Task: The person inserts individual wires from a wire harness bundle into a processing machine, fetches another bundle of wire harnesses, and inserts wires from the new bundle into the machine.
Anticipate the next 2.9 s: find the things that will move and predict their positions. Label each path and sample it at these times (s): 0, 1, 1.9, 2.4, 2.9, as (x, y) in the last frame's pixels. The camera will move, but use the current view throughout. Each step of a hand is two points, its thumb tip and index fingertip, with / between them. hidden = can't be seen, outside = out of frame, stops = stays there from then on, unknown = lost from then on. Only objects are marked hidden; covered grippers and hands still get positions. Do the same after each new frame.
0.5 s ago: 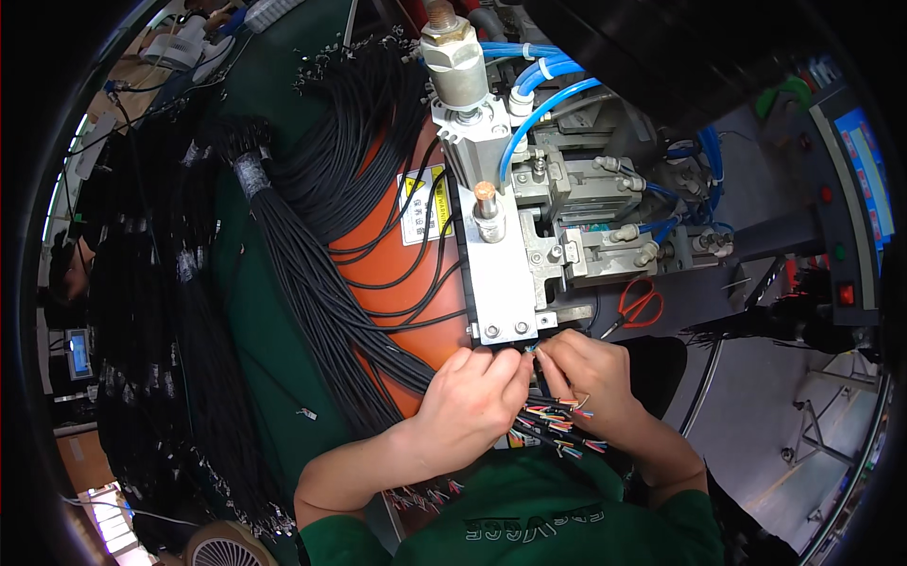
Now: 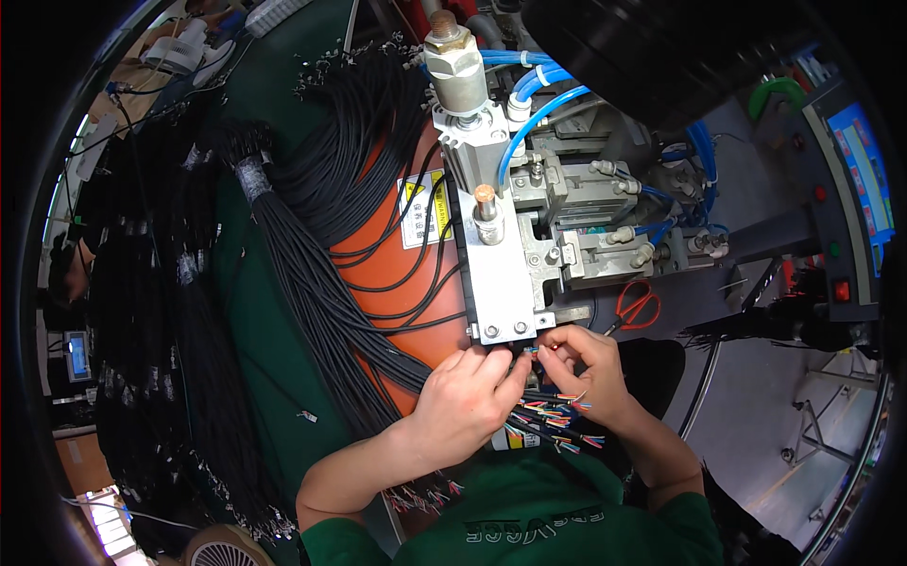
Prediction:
left hand: (503, 394)/(531, 353) (509, 393)/(532, 354) (477, 420)/(493, 391) (501, 411)/(506, 377) (505, 404)/(508, 386)
right hand: (542, 352)/(545, 349) (543, 347)/(550, 343) (525, 426)/(503, 404) (546, 386)/(528, 370) (512, 391)/(522, 358)

